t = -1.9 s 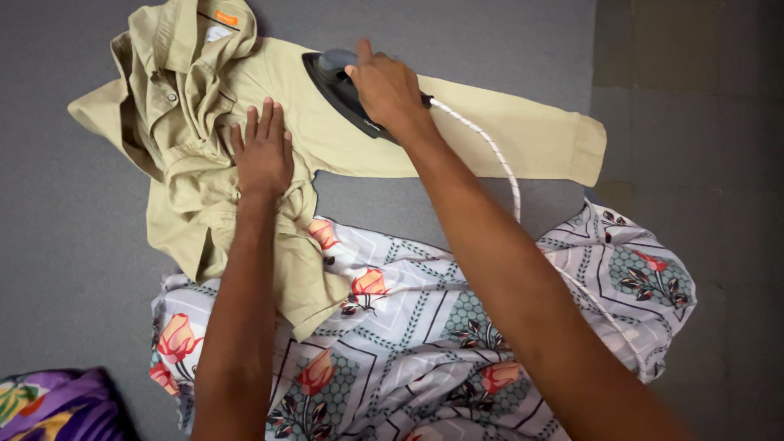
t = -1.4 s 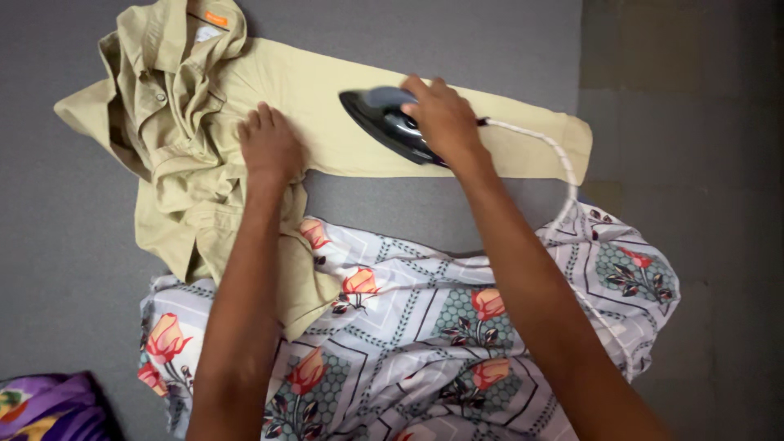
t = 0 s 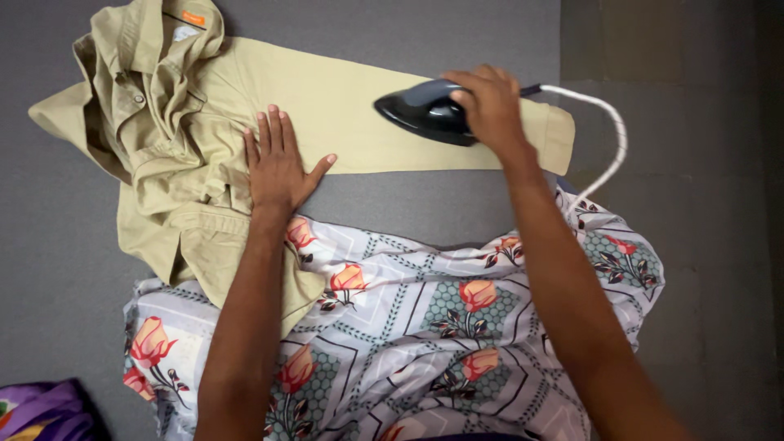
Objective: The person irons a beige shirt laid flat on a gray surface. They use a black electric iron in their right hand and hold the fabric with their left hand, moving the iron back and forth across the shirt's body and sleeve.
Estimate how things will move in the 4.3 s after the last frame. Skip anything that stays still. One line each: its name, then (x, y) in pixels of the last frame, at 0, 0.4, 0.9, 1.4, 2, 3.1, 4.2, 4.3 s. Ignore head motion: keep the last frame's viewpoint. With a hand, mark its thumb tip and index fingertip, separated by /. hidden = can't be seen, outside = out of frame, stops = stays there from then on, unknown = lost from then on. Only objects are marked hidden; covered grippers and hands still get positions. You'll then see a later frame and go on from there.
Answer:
black electric iron: (436, 113) (497, 121) (431, 98) (495, 121) (470, 108) (512, 118) (475, 120) (490, 125)
left hand: (334, 156)/(278, 111) (355, 157)/(304, 113) (362, 169)/(324, 127) (352, 161)/(327, 125) (346, 143)/(330, 121) stops
right hand: (454, 93)/(446, 77) (520, 99)/(517, 83) (450, 75)/(443, 60) (519, 102)/(515, 86) (494, 87)/(487, 71) (540, 100)/(534, 84) (497, 102)/(489, 86) (511, 107)/(505, 91)

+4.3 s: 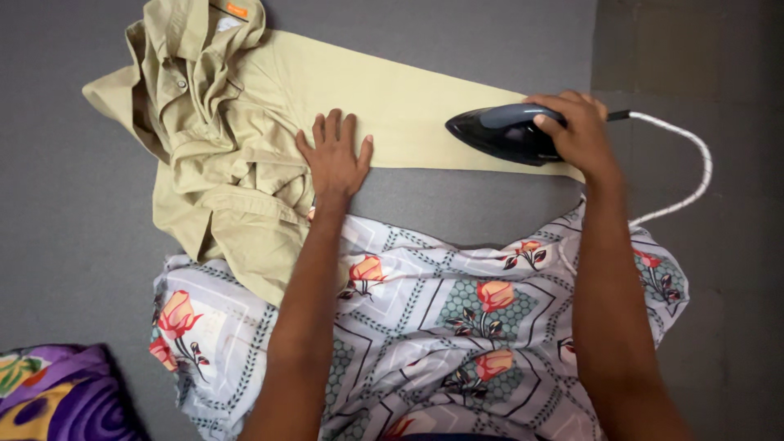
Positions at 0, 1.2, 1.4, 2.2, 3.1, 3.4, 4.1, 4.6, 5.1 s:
black electric iron: (511, 134) (470, 115) (507, 121) (470, 103) (538, 123) (513, 114) (485, 113) (527, 118) (458, 94)
right hand: (533, 118)/(528, 102) (490, 98)/(484, 82) (530, 103)/(524, 89) (488, 85)/(483, 68) (570, 109)/(561, 88) (537, 95)/(535, 77) (509, 94)/(503, 80) (557, 100)/(553, 86) (480, 75)/(474, 55)

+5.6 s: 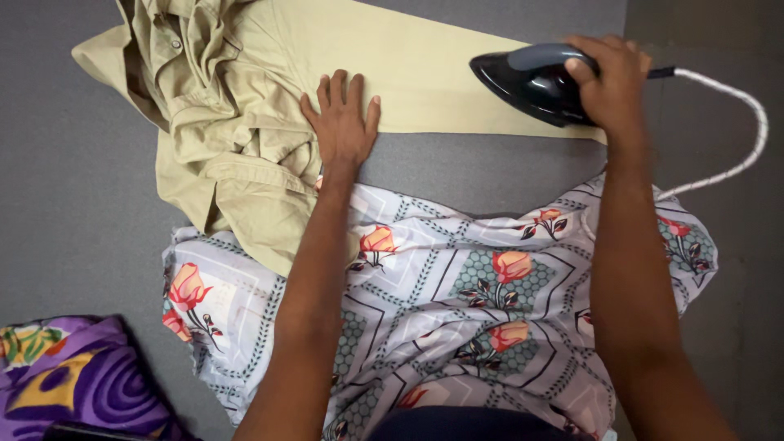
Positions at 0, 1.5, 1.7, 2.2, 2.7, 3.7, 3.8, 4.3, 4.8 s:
black electric iron: (539, 85) hidden (417, 40) (522, 65) (568, 77) (408, 42) (390, 41) (343, 39) (452, 90)
left hand: (375, 100)/(357, 78) (373, 103)/(355, 79) (374, 103)/(356, 79) (374, 105)/(356, 81) (374, 105)/(357, 82) (372, 105)/(354, 82) (372, 106)/(354, 83) (355, 103)/(338, 85) (354, 103)/(327, 77)

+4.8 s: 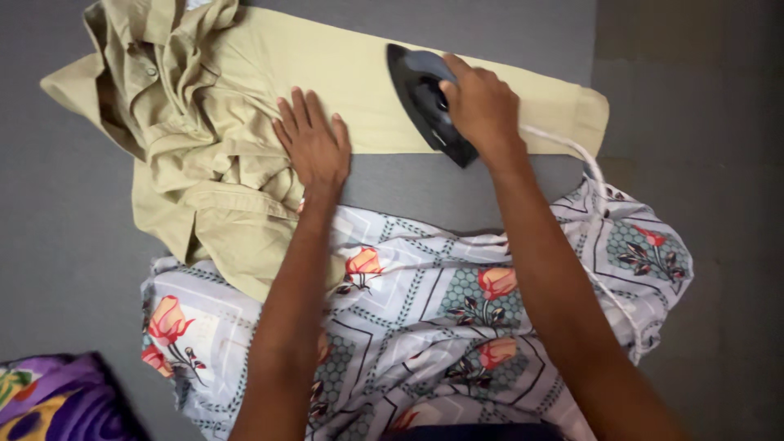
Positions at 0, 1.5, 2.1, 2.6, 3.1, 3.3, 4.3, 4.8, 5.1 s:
black electric iron: (432, 103) (604, 123) (604, 127) (528, 114) (529, 106) (519, 101) (427, 76) (335, 53) (313, 46)
right hand: (443, 85)/(449, 55) (641, 105)/(652, 99) (637, 112)/(654, 98) (551, 98)/(551, 75) (560, 83)/(552, 65) (550, 77)/(543, 61) (449, 53)/(440, 29) (352, 33)/outside (333, 28)/outside

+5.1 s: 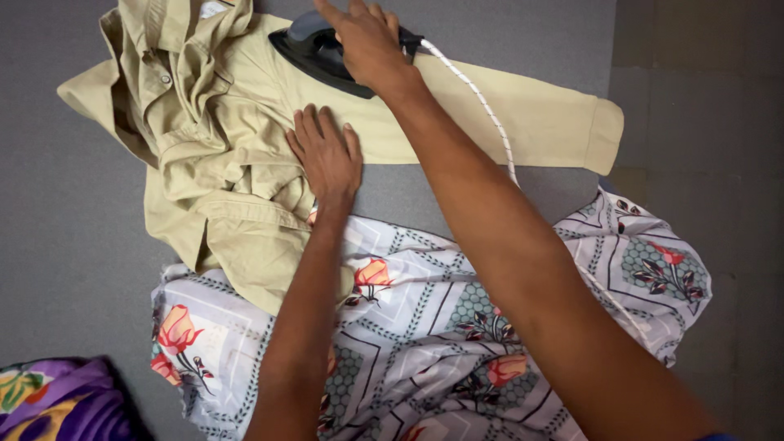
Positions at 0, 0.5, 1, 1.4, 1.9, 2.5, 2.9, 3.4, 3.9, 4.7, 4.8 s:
black electric iron: (327, 54) (393, 75) (503, 101) (483, 103) (365, 105) (418, 124) (502, 117) (542, 111) (448, 103) (486, 135) (469, 131)
left hand: (347, 128)/(324, 108) (347, 128)/(326, 108) (346, 128)/(327, 109) (341, 127)/(323, 108) (324, 121)/(285, 104) (337, 123)/(300, 102) (334, 128)/(320, 112) (335, 128)/(321, 113) (331, 125)/(312, 109) (292, 132)/(279, 101) (284, 122)/(274, 102)
right hand: (347, 36)/outside (419, 56)/(397, 31) (536, 88)/(520, 61) (509, 87)/(496, 67) (384, 91)/(361, 68) (442, 113)/(420, 92) (533, 106)/(518, 82) (572, 98)/(561, 72) (473, 90)/(457, 66) (511, 127)/(494, 102) (492, 125)/(475, 101)

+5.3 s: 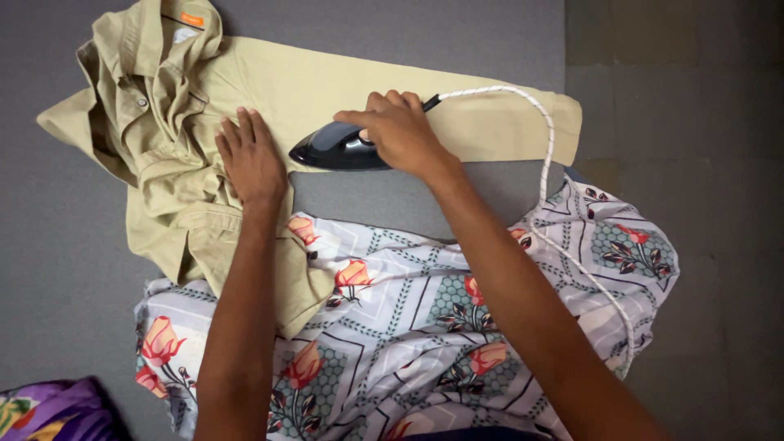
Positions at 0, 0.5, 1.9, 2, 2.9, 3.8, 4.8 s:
black electric iron: (348, 146) (443, 144) (383, 137) (399, 135) (486, 107) (302, 73) (465, 116)
right hand: (370, 131)/(342, 118) (468, 136)/(445, 116) (402, 128)/(380, 106) (421, 128)/(399, 105) (508, 96)/(499, 65) (325, 58)/(304, 34) (500, 105)/(488, 79)

